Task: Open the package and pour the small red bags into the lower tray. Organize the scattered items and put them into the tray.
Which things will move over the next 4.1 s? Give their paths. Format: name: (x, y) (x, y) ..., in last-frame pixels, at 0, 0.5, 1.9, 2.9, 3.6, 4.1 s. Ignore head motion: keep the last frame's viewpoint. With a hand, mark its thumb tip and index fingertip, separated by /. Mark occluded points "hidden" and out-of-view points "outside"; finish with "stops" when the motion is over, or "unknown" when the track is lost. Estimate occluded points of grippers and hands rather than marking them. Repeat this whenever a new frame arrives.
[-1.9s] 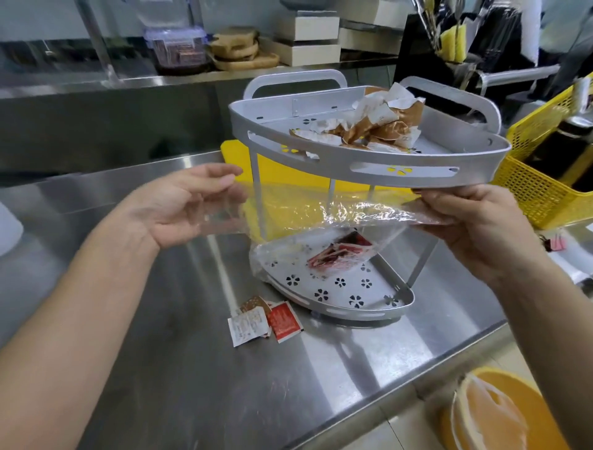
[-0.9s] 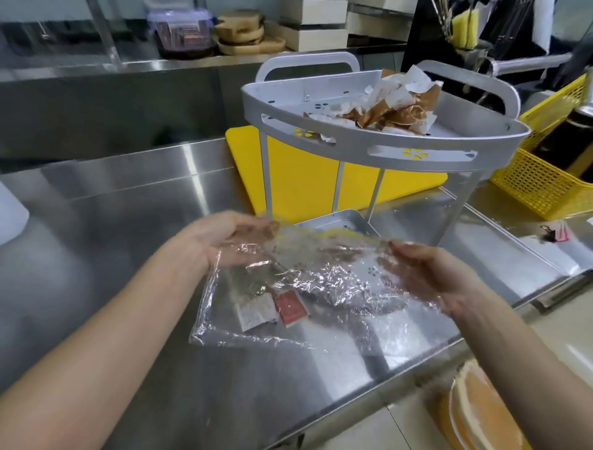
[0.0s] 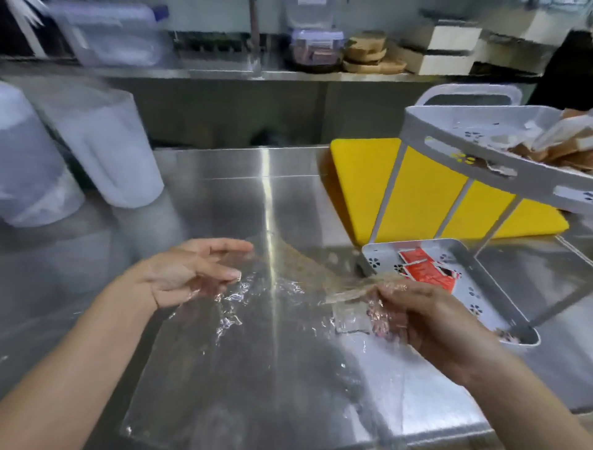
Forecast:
clear plastic bag: (269, 343) (92, 310) (91, 282) stops
white and brown packets: (351, 315) (351, 315) (351, 315) (348, 315) (343, 318) (572, 38)
left hand: (234, 283)/(256, 253) outside (280, 297)/(275, 268) (317, 320)/(312, 291) (318, 322)/(311, 294) (314, 312)/(305, 310)
right hand: (380, 295)/(362, 296) (167, 273)/(171, 269) (308, 307)/(324, 280) (340, 303)/(358, 287) (345, 296)/(353, 295) outside

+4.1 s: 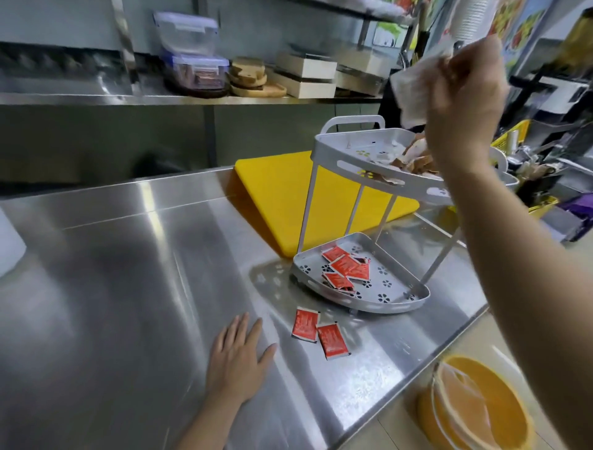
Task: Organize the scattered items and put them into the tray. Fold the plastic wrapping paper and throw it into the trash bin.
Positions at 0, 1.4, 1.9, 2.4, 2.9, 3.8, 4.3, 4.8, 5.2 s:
clear plastic bag: outside outside outside outside outside outside outside outside (125, 447)
white and brown packets: (415, 91) (415, 158) (415, 158) (415, 158) hidden hidden hidden hidden hidden
pair of small red packets: (320, 332) (307, 330) (322, 306) (349, 262) stops
left hand: (270, 334)/(255, 336) (267, 338)/(260, 321) (309, 320)/(298, 297) (321, 319)/(310, 297) (42, 397)/(13, 383) outside outside outside (66, 446)/(64, 440)
right hand: (441, 67)/(449, 70) (302, 333)/(314, 328) (323, 300)/(329, 298) (324, 292)/(323, 290) (92, 376)/(100, 373) outside/(12, 440) (100, 372)/(100, 350) (180, 375)/(180, 378) (207, 365)/(200, 361)

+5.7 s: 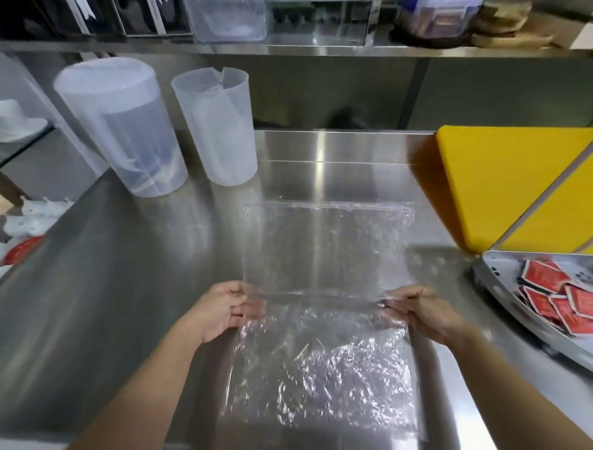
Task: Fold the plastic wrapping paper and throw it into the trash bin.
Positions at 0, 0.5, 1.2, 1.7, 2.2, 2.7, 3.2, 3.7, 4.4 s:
clear plastic bag: (322, 320) (344, 329) (343, 278) (350, 266) (355, 263) (363, 315) (364, 340) (370, 277) (408, 354)
left hand: (244, 300)/(257, 296) (285, 287)/(287, 291) (304, 196)/(301, 176) (285, 202)/(338, 229) (332, 259)/(332, 252) (298, 280)/(321, 283) (356, 314)/(355, 303) (354, 259)/(351, 252) (370, 315)/(383, 312)
right hand: (386, 306)/(381, 303) (423, 291)/(412, 289) (368, 253)/(365, 248) (382, 251)/(386, 250) (398, 278)/(388, 260) (425, 292)/(420, 295) (410, 271)/(382, 256) (390, 285)/(382, 266) (440, 355)/(445, 355)

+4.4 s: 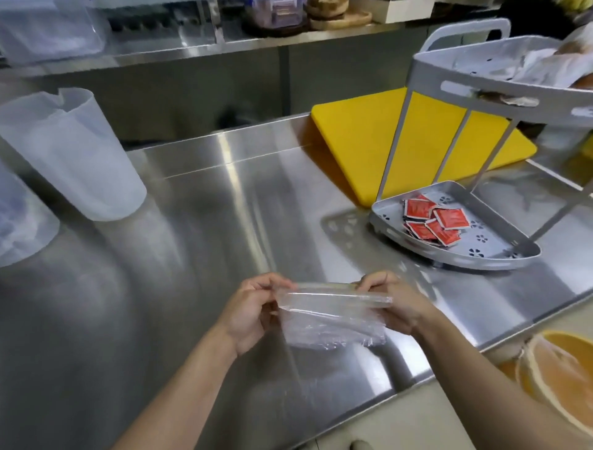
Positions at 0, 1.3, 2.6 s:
clear plastic bag: (332, 315) outside outside
left hand: (289, 295)/(296, 288) outside outside
right hand: (359, 304)/(358, 302) outside outside

